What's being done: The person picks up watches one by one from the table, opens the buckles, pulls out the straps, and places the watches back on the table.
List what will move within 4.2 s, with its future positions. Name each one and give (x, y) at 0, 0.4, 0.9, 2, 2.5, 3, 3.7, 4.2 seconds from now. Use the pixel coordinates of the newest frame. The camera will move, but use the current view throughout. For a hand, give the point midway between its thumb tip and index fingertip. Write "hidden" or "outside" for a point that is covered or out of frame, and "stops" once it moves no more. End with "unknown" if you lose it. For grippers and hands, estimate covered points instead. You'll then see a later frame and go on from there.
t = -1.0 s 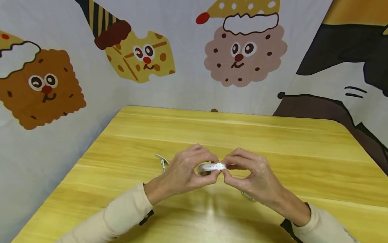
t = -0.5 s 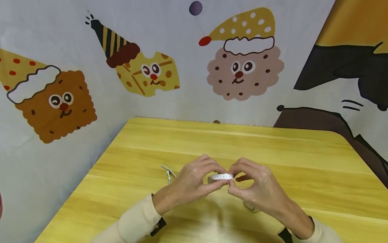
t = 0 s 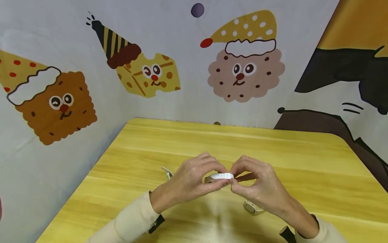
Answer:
white wristwatch: (221, 178) (217, 177) (213, 180) (213, 174) (214, 176) (211, 185) (210, 187) (209, 189)
left hand: (228, 180) (224, 180) (219, 179) (215, 177) (218, 178) (218, 172) (214, 173) (213, 178)
right hand: (232, 182) (229, 180) (222, 177) (224, 168) (223, 167) (216, 175) (218, 171) (217, 172)

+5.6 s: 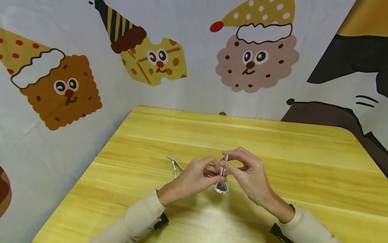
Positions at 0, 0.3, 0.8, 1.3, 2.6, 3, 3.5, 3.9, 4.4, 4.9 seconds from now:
white wristwatch: (222, 181) (221, 181) (216, 169) (216, 170) (223, 169) (224, 167) (223, 169) (226, 169) (222, 168) (213, 168)
left hand: (224, 179) (223, 177) (216, 163) (217, 164) (222, 160) (215, 164) (217, 160) (219, 165) (217, 164) (209, 164)
right hand: (223, 160) (224, 158) (222, 172) (221, 170) (222, 171) (226, 172) (220, 170) (222, 166) (226, 171) (252, 167)

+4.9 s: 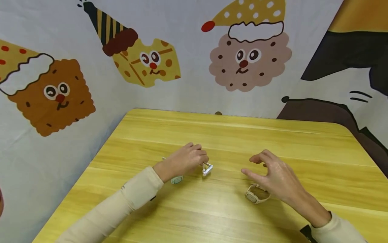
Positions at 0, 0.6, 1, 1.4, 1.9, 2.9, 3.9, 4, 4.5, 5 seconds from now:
white wristwatch: (207, 169) (207, 169) (206, 169) (195, 157) stops
cream wristwatch: (256, 194) (256, 194) (256, 194) (256, 194) (252, 188) (231, 174) (228, 172) (228, 172) (227, 172) (224, 176)
left hand: (204, 165) (205, 167) (203, 163) (200, 159) (206, 147) (218, 157) (228, 171) (229, 171) (226, 172) (220, 177)
right hand: (247, 167) (258, 166) (260, 181) (261, 190) (256, 183) (237, 172) (230, 173) (231, 172) (232, 171) (228, 176)

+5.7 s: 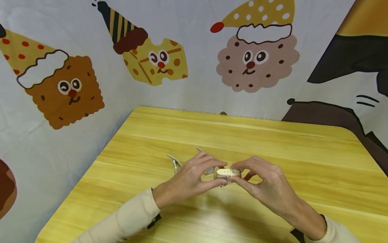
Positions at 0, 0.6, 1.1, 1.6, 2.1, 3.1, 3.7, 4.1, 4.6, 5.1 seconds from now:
left hand: (228, 176) (227, 178) (227, 178) (234, 176) (233, 180) (232, 183) (230, 181) stops
right hand: (233, 176) (235, 177) (236, 178) (237, 179) (238, 182) (237, 187) (235, 187) (237, 186) (231, 184) (232, 183)

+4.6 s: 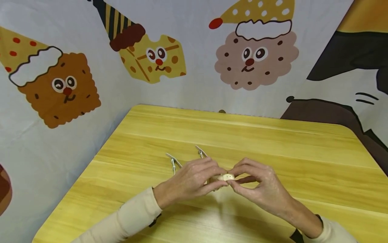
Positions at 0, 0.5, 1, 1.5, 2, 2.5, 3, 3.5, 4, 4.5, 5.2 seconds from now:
cream wristwatch: (226, 178) (226, 177) (224, 177) (222, 175) (222, 174) (222, 172) (223, 169) (225, 169) (228, 169) (223, 174) (222, 182)
left hand: (228, 180) (227, 180) (225, 179) (224, 178) (225, 177) (225, 175) (226, 171) (228, 170) (230, 171) (227, 170) (223, 173)
right hand: (230, 183) (231, 181) (233, 178) (236, 171) (234, 172) (231, 171) (233, 167) (235, 167) (236, 164) (229, 170) (226, 173)

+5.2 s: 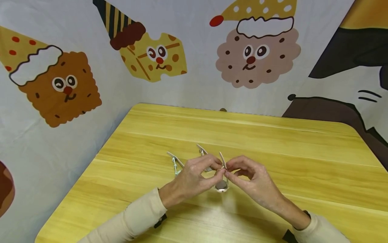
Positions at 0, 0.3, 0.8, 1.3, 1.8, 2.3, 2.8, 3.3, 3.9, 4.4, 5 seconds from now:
left hand: (224, 173) (222, 171) (222, 172) (224, 173) (223, 172) (224, 170) (223, 170) (221, 167) (222, 166) (225, 166) (229, 165)
right hand: (227, 172) (227, 175) (228, 175) (229, 173) (230, 175) (230, 176) (230, 180) (228, 183) (232, 178) (231, 175) (229, 170)

